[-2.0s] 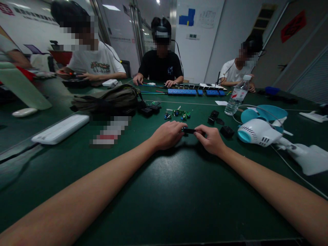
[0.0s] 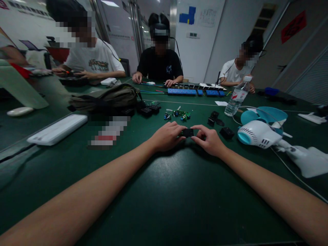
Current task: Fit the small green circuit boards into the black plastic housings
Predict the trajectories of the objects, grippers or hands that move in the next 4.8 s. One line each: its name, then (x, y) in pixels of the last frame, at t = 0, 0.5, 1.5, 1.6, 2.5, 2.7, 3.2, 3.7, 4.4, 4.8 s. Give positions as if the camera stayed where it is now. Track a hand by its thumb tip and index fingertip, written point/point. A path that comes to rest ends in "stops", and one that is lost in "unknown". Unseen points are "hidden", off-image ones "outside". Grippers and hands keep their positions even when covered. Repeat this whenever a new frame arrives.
left hand: (184, 138)/(186, 130) (184, 138)/(186, 131) (184, 139)/(185, 132) (184, 139)/(185, 132) (184, 139)/(185, 132) (184, 140)/(185, 132) (184, 139)/(186, 132) (185, 138)/(185, 131) (185, 137)/(181, 136) (185, 137)/(181, 134)

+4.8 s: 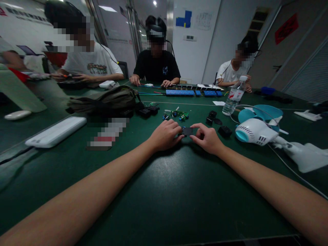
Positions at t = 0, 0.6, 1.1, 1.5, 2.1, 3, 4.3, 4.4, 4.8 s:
left hand: (183, 136)/(180, 133) (183, 137)/(183, 129) (184, 137)/(183, 130) (183, 137)/(183, 130) (183, 137)/(183, 130) (183, 138)/(183, 131) (183, 138)/(183, 130) (181, 136)/(181, 126) (172, 133)/(170, 126)
right hand: (191, 137)/(190, 130) (190, 137)/(192, 133) (190, 137)/(193, 138) (190, 137)/(192, 137) (190, 137)/(192, 136) (189, 139)/(186, 130) (189, 138)/(186, 130) (190, 136)/(189, 129) (193, 135)/(193, 130)

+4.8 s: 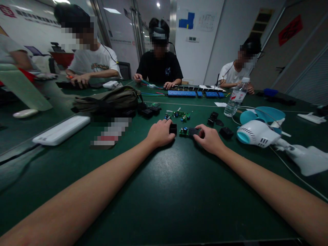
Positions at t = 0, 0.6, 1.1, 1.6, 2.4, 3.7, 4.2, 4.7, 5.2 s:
black plastic housing: (173, 128) (175, 129) (175, 129) (175, 129) (175, 129) (176, 129) (179, 131) (181, 133) (180, 135)
flat black plastic cover: (194, 132) (193, 133) (196, 132) (196, 132) (195, 132) hidden (195, 141) stops
small green circuit board: (183, 131) (184, 130) (184, 130) (184, 130) (184, 130) (184, 129) (189, 138) (187, 139) (188, 141)
left hand: (173, 133)/(172, 127) (175, 135)/(174, 128) (175, 134)/(174, 127) (174, 134)/(174, 126) (173, 134)/(174, 126) (174, 134)/(176, 126) (176, 137)/(180, 127) (174, 137)/(182, 129) (178, 140)/(179, 130)
right hand: (194, 136)/(194, 131) (194, 137)/(193, 132) (195, 135)/(196, 130) (197, 135)/(196, 129) (198, 134)/(196, 129) (189, 142)/(182, 132) (191, 143)/(187, 138) (190, 143)/(188, 139) (189, 144)/(191, 140)

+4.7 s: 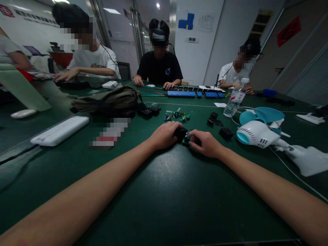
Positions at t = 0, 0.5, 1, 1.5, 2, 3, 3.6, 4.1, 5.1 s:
flat black plastic cover: (196, 140) (195, 141) (196, 139) (197, 134) (196, 135) (196, 138) (197, 135) (198, 134) (200, 133)
small green circuit board: (187, 139) (188, 141) (189, 140) (189, 134) (189, 134) (189, 132) stops
left hand: (174, 137)/(181, 129) (178, 140)/(179, 131) (178, 137)/(178, 129) (177, 137)/(177, 129) (177, 138)/(179, 130) (181, 143)/(185, 134) stops
right hand: (190, 143)/(187, 139) (188, 145)/(191, 141) (189, 143)/(192, 140) (193, 135)/(190, 132) (192, 139)/(188, 130) (191, 143)/(185, 134) (194, 137)/(189, 131) (196, 137)/(192, 130) (199, 134)/(194, 133)

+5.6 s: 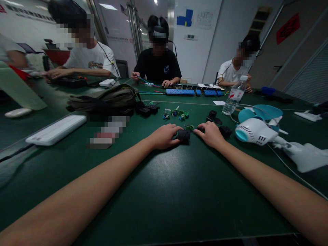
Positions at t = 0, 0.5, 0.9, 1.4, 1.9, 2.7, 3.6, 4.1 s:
right hand: (194, 130)/(197, 129) (197, 132)/(189, 121) (195, 134)/(186, 126) (195, 133)/(189, 132) (195, 134)/(189, 131) (199, 133)/(195, 129) (199, 132)/(195, 130) (190, 138)/(186, 133)

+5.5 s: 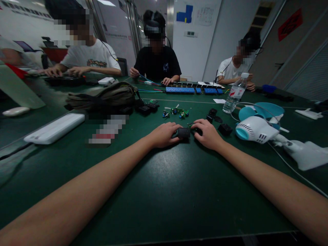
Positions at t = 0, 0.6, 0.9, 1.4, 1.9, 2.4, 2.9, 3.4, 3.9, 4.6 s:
right hand: (195, 133)/(191, 130) (199, 131)/(197, 127) (200, 131)/(197, 127) (198, 131)/(195, 125) (200, 129)/(197, 125) (199, 128)/(197, 125) (202, 127)/(200, 124) (201, 128)/(197, 125) (201, 129)/(198, 130) (200, 129)/(199, 130)

